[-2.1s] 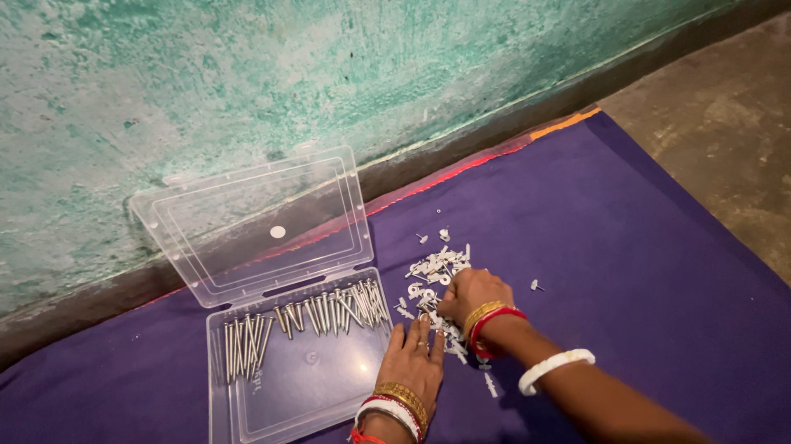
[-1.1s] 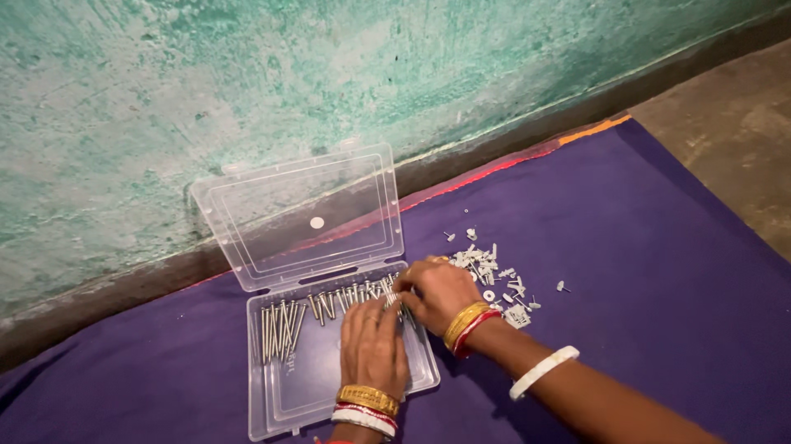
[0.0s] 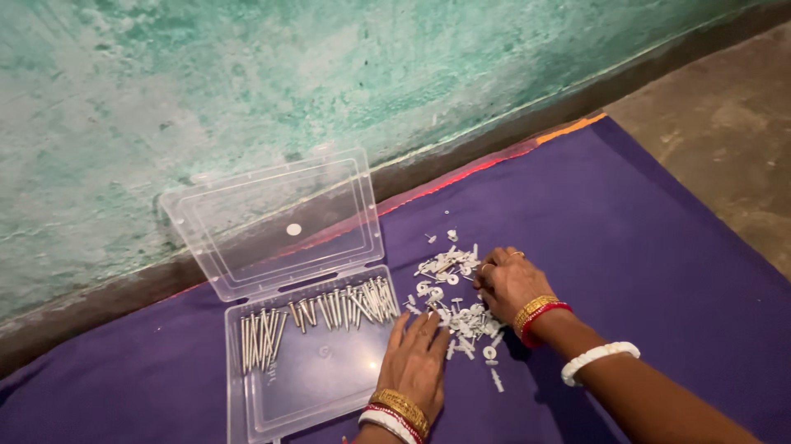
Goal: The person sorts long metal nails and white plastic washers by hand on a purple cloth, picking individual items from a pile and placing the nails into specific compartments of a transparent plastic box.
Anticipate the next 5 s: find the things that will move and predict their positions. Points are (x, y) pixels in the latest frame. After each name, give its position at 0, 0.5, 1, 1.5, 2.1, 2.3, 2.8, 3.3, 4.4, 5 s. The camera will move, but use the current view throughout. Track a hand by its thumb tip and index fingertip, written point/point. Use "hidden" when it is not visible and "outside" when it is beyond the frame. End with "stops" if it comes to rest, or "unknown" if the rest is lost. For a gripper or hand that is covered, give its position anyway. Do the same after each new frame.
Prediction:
bunch of long metal nails: (320, 313) (320, 313) (320, 313) (320, 313) (320, 313) (320, 313) (304, 308) stops
long metal nail: hidden hidden hidden (403, 271) (338, 304) (321, 310) (300, 306) hidden hidden hidden
left hand: (435, 365)/(444, 329) (440, 382)/(441, 333) (441, 380)/(440, 346) (396, 330)/(402, 304) (341, 344)/(330, 308) (327, 359)/(314, 303) (321, 350)/(298, 311) (299, 354)/(290, 337) (281, 356)/(247, 319) (279, 363)/(249, 320)
right hand: (483, 292)/(481, 282) (436, 311)/(444, 306) (438, 307)/(451, 313) (400, 274)/(404, 261) (342, 305)/(343, 299) (328, 316)/(328, 310) (313, 309)/(305, 305) (314, 320)/(301, 313) (287, 348)/(267, 318) (275, 353)/(260, 301)

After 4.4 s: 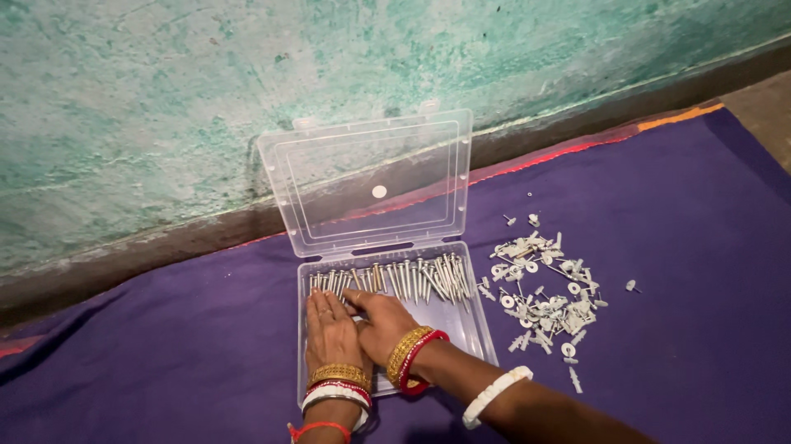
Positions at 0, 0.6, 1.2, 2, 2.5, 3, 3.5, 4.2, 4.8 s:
left hand: (355, 330)/(325, 288) (353, 336)/(328, 289) (353, 342)/(357, 283) (364, 334)/(361, 286) (360, 337)/(347, 295) (368, 335)/(359, 298) (360, 316)/(352, 310) (357, 291)/(351, 309) (359, 290)/(354, 299)
right hand: (366, 323)/(347, 289) (352, 326)/(339, 272) (407, 316)/(381, 285) (401, 317)/(371, 276) (421, 314)/(395, 297) (411, 321)/(390, 303) (405, 320)/(386, 295) (407, 322)/(387, 294) (395, 326)/(385, 290)

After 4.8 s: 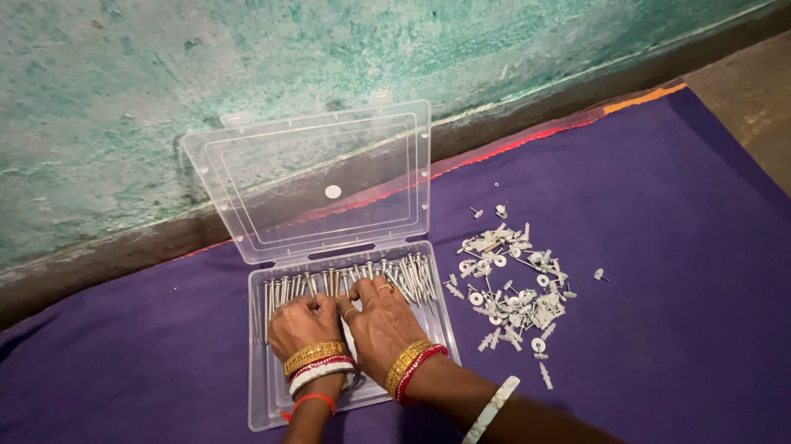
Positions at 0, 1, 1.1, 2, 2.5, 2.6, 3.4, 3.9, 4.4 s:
left hand: (319, 296)/(315, 306) (319, 295)/(308, 283) (321, 294)/(310, 282) (323, 298)/(308, 282) (323, 300)/(307, 282) (318, 296)/(306, 280) (379, 290)/(379, 279) (486, 333)/(482, 326) (504, 332)/(488, 314)
right hand: (356, 333)/(345, 295) (367, 335)/(345, 282) (363, 335)/(343, 283) (336, 296)/(354, 306) (336, 289)/(349, 297) (344, 288)/(351, 292) (428, 255)/(430, 251) (563, 279)/(582, 264) (546, 331)/(560, 288)

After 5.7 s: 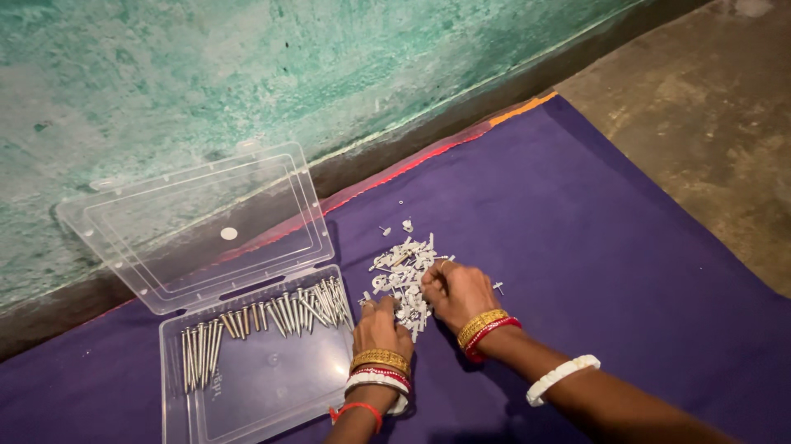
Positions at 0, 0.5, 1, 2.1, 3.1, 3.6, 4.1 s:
left hand: (396, 327)/(393, 304) (411, 296)/(384, 295) (305, 329)/(302, 336) (339, 371)/(354, 368) (397, 255)/(397, 275) (383, 279)/(387, 270) (396, 294)/(397, 285)
right hand: (429, 286)/(430, 284) (413, 294)/(422, 294) (334, 336)/(329, 326) (348, 299)/(343, 294) (411, 281)/(407, 258) (417, 294)/(402, 277) (432, 295)/(425, 287)

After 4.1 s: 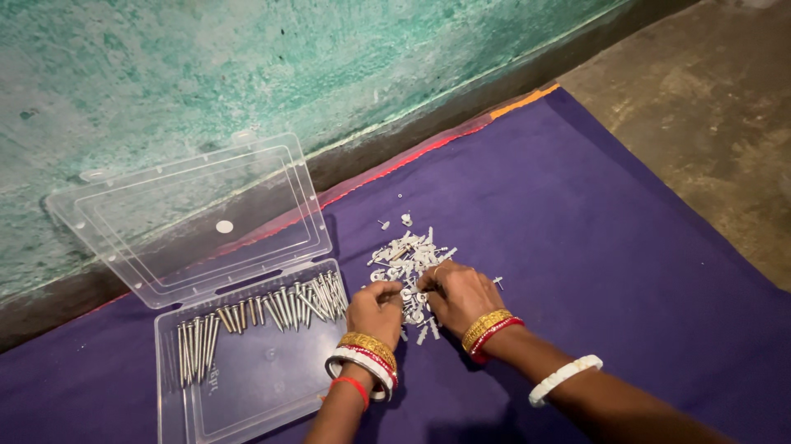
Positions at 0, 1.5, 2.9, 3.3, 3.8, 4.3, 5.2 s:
pile of white plastic washers and plugs: (412, 279) (412, 279) (413, 297) (417, 291) (411, 283) (400, 296) (403, 300)
left hand: (398, 293)/(399, 284) (317, 351)/(328, 351) (424, 319)/(395, 273) (397, 289)/(384, 277) (416, 307)/(390, 274) (372, 381)/(382, 332) (402, 353)/(389, 294)
right hand: (434, 295)/(427, 286) (339, 374)/(354, 368) (423, 304)/(409, 283) (429, 312)/(430, 262) (420, 299)/(423, 270) (417, 307)/(417, 272) (415, 311)/(408, 283)

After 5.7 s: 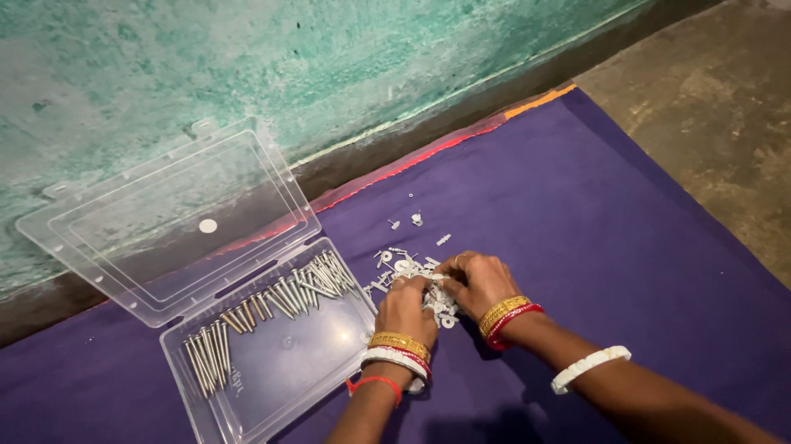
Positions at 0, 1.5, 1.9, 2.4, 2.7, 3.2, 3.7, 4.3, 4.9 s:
pile of white plastic washers and plugs: (430, 291) (416, 287) (430, 281) (445, 265) (438, 276) (435, 259) (429, 255) (448, 233) (440, 246)
left hand: (426, 312)/(424, 286) (404, 300)/(408, 273) (428, 326)/(404, 250) (443, 280)/(438, 252) (400, 288)/(393, 263) (400, 258)/(401, 241) (386, 263)/(372, 248) (444, 231)/(419, 212) (425, 264)/(398, 236)
right hand: (444, 282)/(442, 272) (413, 306)/(413, 277) (445, 291)/(448, 256) (453, 276)/(448, 243) (494, 291)/(494, 251) (411, 350)/(416, 301) (402, 291)/(394, 261) (444, 235)/(443, 215) (454, 252)/(459, 211)

